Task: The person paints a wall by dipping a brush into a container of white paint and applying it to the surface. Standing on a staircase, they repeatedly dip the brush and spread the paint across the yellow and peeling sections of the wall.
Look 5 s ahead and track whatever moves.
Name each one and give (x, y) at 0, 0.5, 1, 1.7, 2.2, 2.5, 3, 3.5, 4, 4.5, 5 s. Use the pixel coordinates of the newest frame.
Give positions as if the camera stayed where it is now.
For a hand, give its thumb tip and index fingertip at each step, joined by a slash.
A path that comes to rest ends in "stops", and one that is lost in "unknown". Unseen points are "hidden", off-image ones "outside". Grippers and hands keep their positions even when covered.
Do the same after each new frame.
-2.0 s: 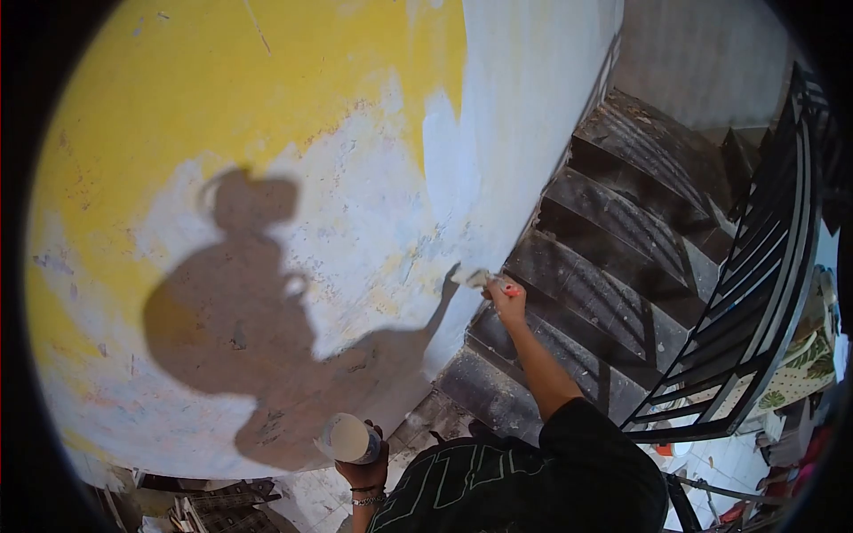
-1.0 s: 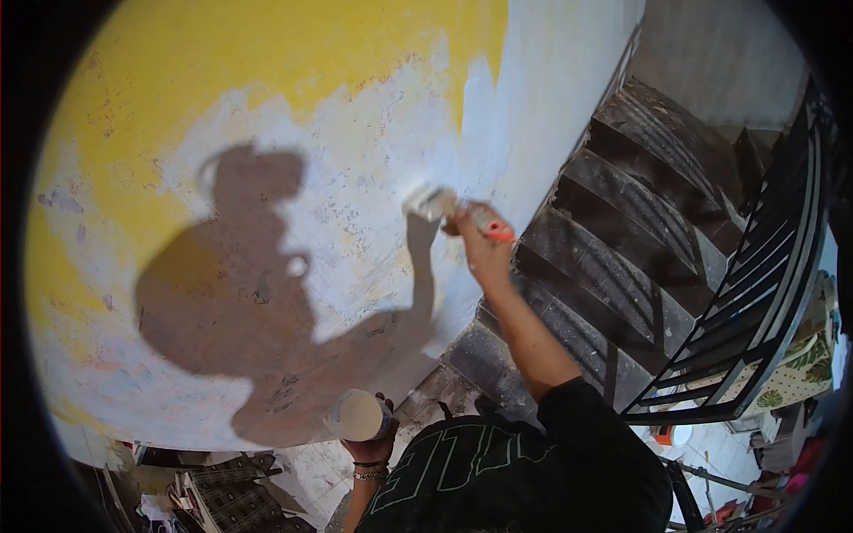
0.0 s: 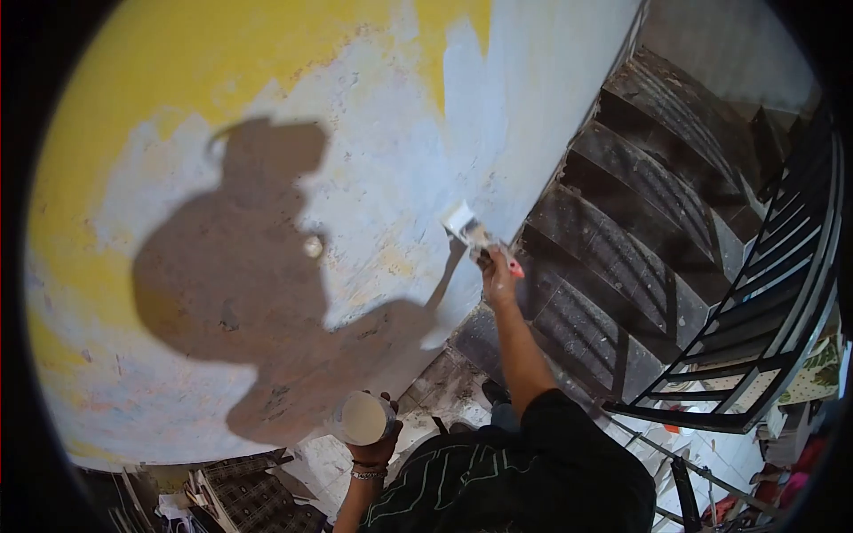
paintbrush with red-tipped handle: (481, 241) (487, 233) (515, 267) (516, 234) (554, 152) (545, 240) (480, 334) (457, 381) (432, 401) (430, 398) (433, 381)
small plastic paint container: (364, 418) (370, 416) (379, 413) (404, 388) (413, 379) (428, 354) (451, 347) (436, 371) (435, 383) (430, 384) (425, 382)
left hand: (369, 424)/(371, 395) (349, 412)/(372, 392) (362, 406)/(382, 385) (387, 378)/(407, 356) (393, 375)/(414, 354) (443, 355)/(445, 334) (415, 338)/(448, 322) (400, 358)/(434, 345) (405, 364)/(439, 356) (401, 366)/(434, 352) (393, 375)/(426, 357)
right hand: (494, 248)/(488, 238) (495, 237)/(493, 231) (513, 267)/(513, 264) (526, 241)/(520, 238) (569, 163)/(561, 158) (579, 243)/(563, 231) (487, 339)/(484, 330) (463, 386)/(462, 376) (431, 410)/(430, 394) (428, 408)/(433, 394) (428, 384)/(440, 380)

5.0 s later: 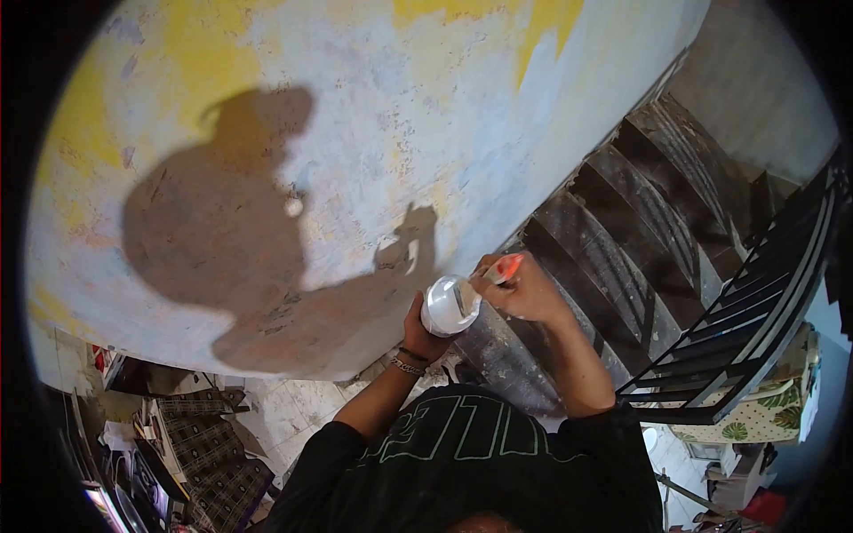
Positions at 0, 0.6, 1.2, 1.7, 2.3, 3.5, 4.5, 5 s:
paintbrush with red-tipped handle: (480, 284) (490, 275) (499, 254) (483, 278) (510, 299) (681, 116) (629, 98) (622, 55)
small plastic paint container: (449, 306) (449, 302) (449, 293) (445, 292) (455, 285) (573, 142) (548, 169) (558, 156)
left hand: (423, 294)/(453, 284) (415, 289)/(448, 281) (415, 283)/(445, 274) (416, 277)/(447, 272) (426, 266)/(461, 266) (546, 123)/(574, 125) (515, 161)/(533, 152) (517, 150)/(533, 133)
right hand: (477, 284)/(484, 286) (488, 272)/(497, 272) (502, 247)/(510, 249) (509, 295)/(488, 283) (543, 319)/(519, 307) (703, 138)/(688, 119) (638, 86)/(631, 89) (627, 49)/(625, 52)

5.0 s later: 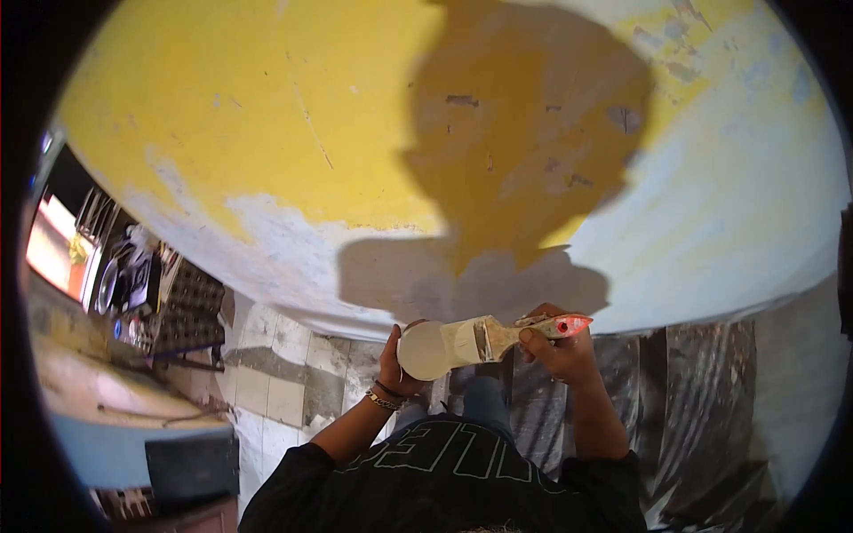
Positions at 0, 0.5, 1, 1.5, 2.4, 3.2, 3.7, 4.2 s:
paintbrush with red-tipped handle: (504, 336) (520, 370) (488, 459) (557, 444) (558, 320) (589, 290) (800, 109) (506, 335)
small plastic paint container: (425, 350) (435, 403) (418, 450) (446, 439) outside (394, 529) (387, 516) (386, 516)
left hand: (392, 326)/(426, 321) (388, 398)/(428, 372) (371, 451)/(407, 423) (397, 442)/(431, 413) outside/(387, 515) outside/(378, 509) (362, 526)/(374, 495) (361, 522)/(368, 494)
right hand: (522, 333)/(523, 332) (547, 359)/(544, 351) (510, 456)/(508, 446) (583, 440)/(579, 430) (580, 338)/(578, 331) (607, 311)/(608, 305) (805, 192)/(818, 169) (519, 358)/(516, 353)

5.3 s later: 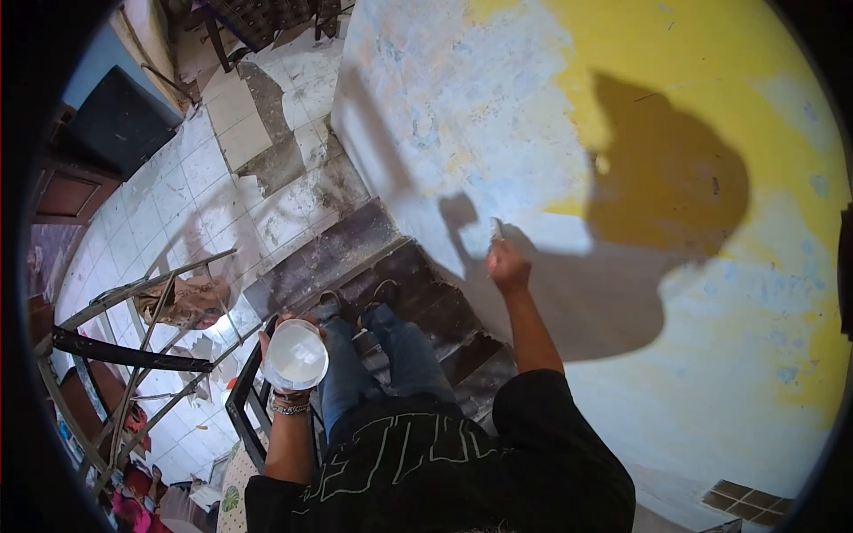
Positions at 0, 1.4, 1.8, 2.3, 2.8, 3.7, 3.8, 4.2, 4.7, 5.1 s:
paintbrush with red-tipped handle: (498, 237) (688, 258) (625, 279) (699, 275) (701, 281) (608, 296) (691, 322) (667, 355) (538, 296) (796, 388)
small plastic paint container: (295, 356) (290, 333) (306, 318) (322, 324) (319, 321) (348, 318) (355, 317) (375, 316) (356, 313) (409, 316)
left hand: (257, 332)/(289, 316) (256, 312)/(295, 296) (268, 301)/(310, 281) (286, 306)/(334, 290) (281, 303)/(326, 291) (314, 302)/(357, 285) (323, 304)/(367, 286) (342, 303)/(391, 282) (337, 301)/(370, 283) (391, 307)/(426, 287)
right hand: (495, 251)/(497, 246) (682, 271)/(685, 265) (618, 294)/(623, 292) (661, 306)/(675, 307) (696, 293)/(696, 286) (585, 316)/(594, 319) (672, 339)/(679, 339) (663, 365)/(669, 356) (528, 310)/(531, 305) (788, 400)/(797, 393)

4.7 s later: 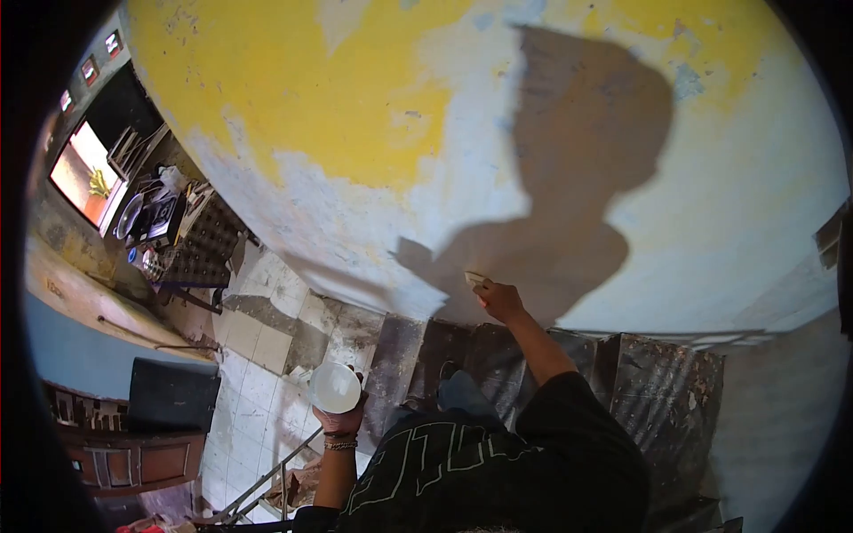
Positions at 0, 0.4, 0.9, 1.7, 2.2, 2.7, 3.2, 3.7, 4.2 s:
paintbrush with red-tipped handle: (478, 285) (613, 88) (484, 253) (525, 268) (610, 197) (626, 59) (569, 126) outside (385, 289)
small plastic paint container: (335, 388) (344, 369) (343, 379) (365, 366) (356, 363) (353, 372) (353, 363) (351, 376) (352, 366)
left hand: (316, 387)/(333, 368) (326, 369)/(344, 348) (333, 386)/(342, 363) (335, 368)/(367, 347) (330, 366)/(355, 345) (323, 373)/(352, 356) (332, 368)/(350, 346) (311, 373)/(342, 351) (311, 370)/(335, 347)
right hand: (481, 301)/(480, 296) (631, 107)/(627, 86) (486, 286)/(485, 278) (532, 286)/(527, 279) (626, 231)/(628, 224) (629, 77)/(621, 60) (565, 167)/(566, 147) outside (407, 275)/(411, 267)

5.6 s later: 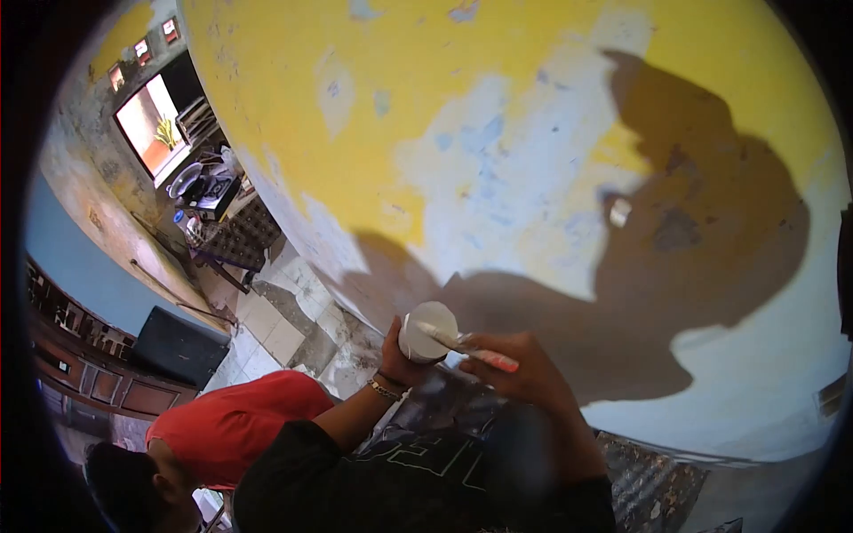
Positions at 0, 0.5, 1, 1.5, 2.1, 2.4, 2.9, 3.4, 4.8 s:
paintbrush with red-tipped handle: (461, 346) (472, 336) (440, 320) (442, 313) (458, 314) (461, 321) (501, 328) (675, 290) hidden
small plastic paint container: (428, 333) (428, 319) (400, 308) (395, 299) (394, 301) (409, 289) (426, 285) (502, 305) (328, 481)
left hand: (393, 316)/(432, 312) (402, 299)/(439, 298) (369, 290)/(405, 286) (371, 294)/(402, 283) (405, 336)/(401, 280) (395, 292)/(417, 276) (398, 285)/(448, 273) (461, 271)/(516, 283) (290, 483)/(327, 455)
right hand: (465, 368)/(467, 347) (478, 358)/(481, 339) (451, 356)/(451, 327) (454, 341)/(460, 326) (470, 338)/(475, 319) (472, 353)/(481, 334) (508, 364)/(525, 358) (681, 326)/(688, 304) unknown

